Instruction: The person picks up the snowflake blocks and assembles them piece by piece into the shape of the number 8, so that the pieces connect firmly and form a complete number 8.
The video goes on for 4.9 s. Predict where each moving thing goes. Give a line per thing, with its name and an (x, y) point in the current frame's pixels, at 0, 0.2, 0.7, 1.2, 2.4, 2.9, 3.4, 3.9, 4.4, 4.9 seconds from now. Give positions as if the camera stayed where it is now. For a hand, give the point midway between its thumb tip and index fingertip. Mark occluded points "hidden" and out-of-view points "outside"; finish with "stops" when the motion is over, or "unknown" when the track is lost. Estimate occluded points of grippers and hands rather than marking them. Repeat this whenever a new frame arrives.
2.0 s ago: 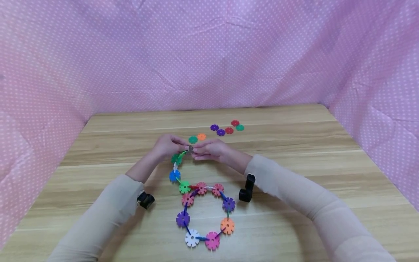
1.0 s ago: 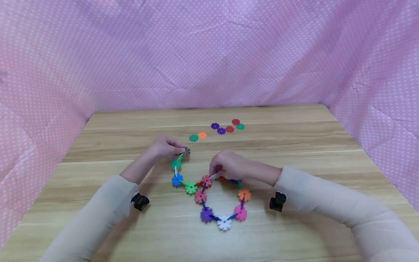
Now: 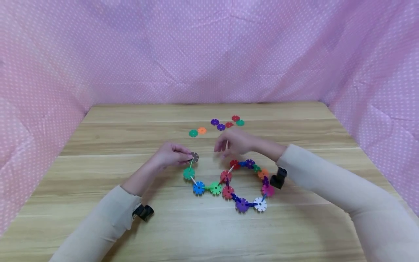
green snowflake block: (193, 133) (193, 133) (192, 134) (194, 141) (201, 152) stops
right hand: (217, 155) (206, 142) (191, 136) (193, 142) (201, 154) (198, 154) (197, 155) (199, 155) (201, 142) (200, 130)

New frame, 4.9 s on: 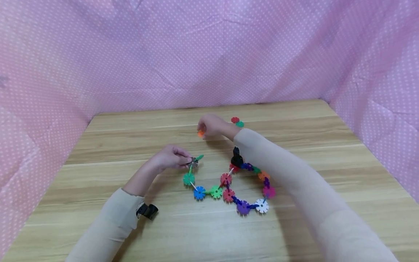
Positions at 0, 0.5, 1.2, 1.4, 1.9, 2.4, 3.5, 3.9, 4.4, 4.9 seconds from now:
green snowflake block: (199, 157) (198, 157) (197, 159) (197, 159) (198, 159) (198, 160) (196, 158) (193, 162) stops
orange snowflake block: (201, 133) (202, 134) (209, 146) (208, 151) (206, 153) (205, 156) (203, 154) (199, 156) stops
right hand: (199, 134) (200, 135) (205, 145) (206, 149) (205, 152) (203, 154) (201, 152) (199, 155) stops

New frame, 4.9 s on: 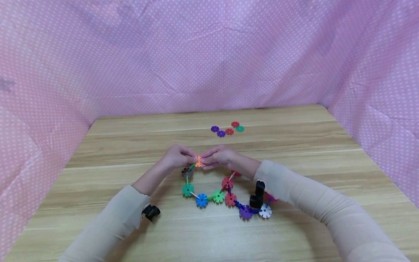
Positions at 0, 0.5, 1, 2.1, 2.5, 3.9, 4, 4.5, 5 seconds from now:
purple snowflake block: (221, 134) (221, 134) (219, 134) (207, 158) (203, 159) stops
right hand: (199, 161) (214, 129) (218, 135) (209, 157) (205, 160) (202, 162) (202, 158) (209, 129) (211, 131)

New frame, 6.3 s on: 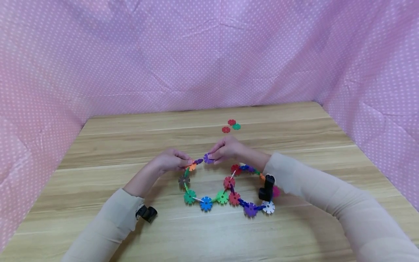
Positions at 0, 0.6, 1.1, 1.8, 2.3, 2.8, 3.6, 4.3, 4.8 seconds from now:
green snowflake block: (187, 173) (188, 173) (184, 174) (184, 179) stops
orange snowflake block: (192, 167) (193, 167) (188, 166) (187, 172) stops
purple snowflake block: (198, 162) (199, 162) (194, 160) (194, 165) (194, 166) stops
purple snowflake block: (208, 158) (205, 161) (200, 157) (200, 164) (201, 164) (201, 164) stops
red snowflake block: (226, 130) (226, 130) (226, 130) (226, 130) (226, 130) (225, 130) (223, 132) (222, 135) (220, 138)
right hand: (207, 157) (204, 160) (203, 156) (202, 163) (204, 161) (224, 129) (222, 132) (221, 135) (219, 140)

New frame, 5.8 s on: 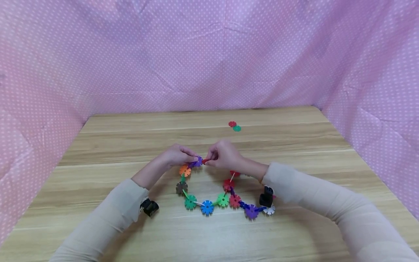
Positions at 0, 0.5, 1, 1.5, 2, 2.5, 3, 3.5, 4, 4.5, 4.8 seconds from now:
green snowflake block: (237, 129) (237, 129) (237, 129) (237, 128) (237, 128) (237, 134) (226, 147) (214, 159) stops
right hand: (205, 164) (203, 161) (201, 163) (221, 131) (235, 128) (236, 133) (226, 146) (213, 159) stops

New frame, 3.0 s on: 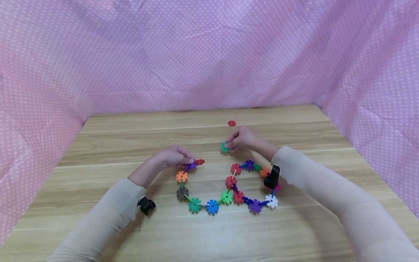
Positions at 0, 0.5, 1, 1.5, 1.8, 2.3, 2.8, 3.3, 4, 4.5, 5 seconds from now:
green snowflake block: (182, 185) (182, 185) (183, 186) (184, 183) (184, 184) (184, 184) (184, 191) (183, 192) (181, 195) stops
orange snowflake block: (182, 176) (182, 176) (183, 177) (184, 175) (184, 176) (184, 176) (183, 183) (181, 184) (179, 187) stops
purple snowflake block: (187, 169) (187, 169) (187, 170) (188, 168) (188, 169) (188, 168) (187, 175) (185, 176) (183, 178) stops
purple snowflake block: (192, 166) (192, 166) (192, 167) (193, 165) (193, 165) (194, 165) (191, 170) (189, 170) (186, 172) stops
red snowflake block: (200, 162) (200, 162) (200, 162) (201, 160) (201, 161) (201, 160) (198, 165) (195, 165) (193, 168) stops
green snowflake block: (225, 147) (213, 159) (209, 161) (209, 159) (210, 159) (207, 160) (205, 164) (203, 163) (201, 165) stops
right hand: (225, 146) (212, 159) (208, 161) (208, 159) (209, 159) (207, 160) (206, 162) (204, 163) (217, 136) (230, 123) (231, 127)

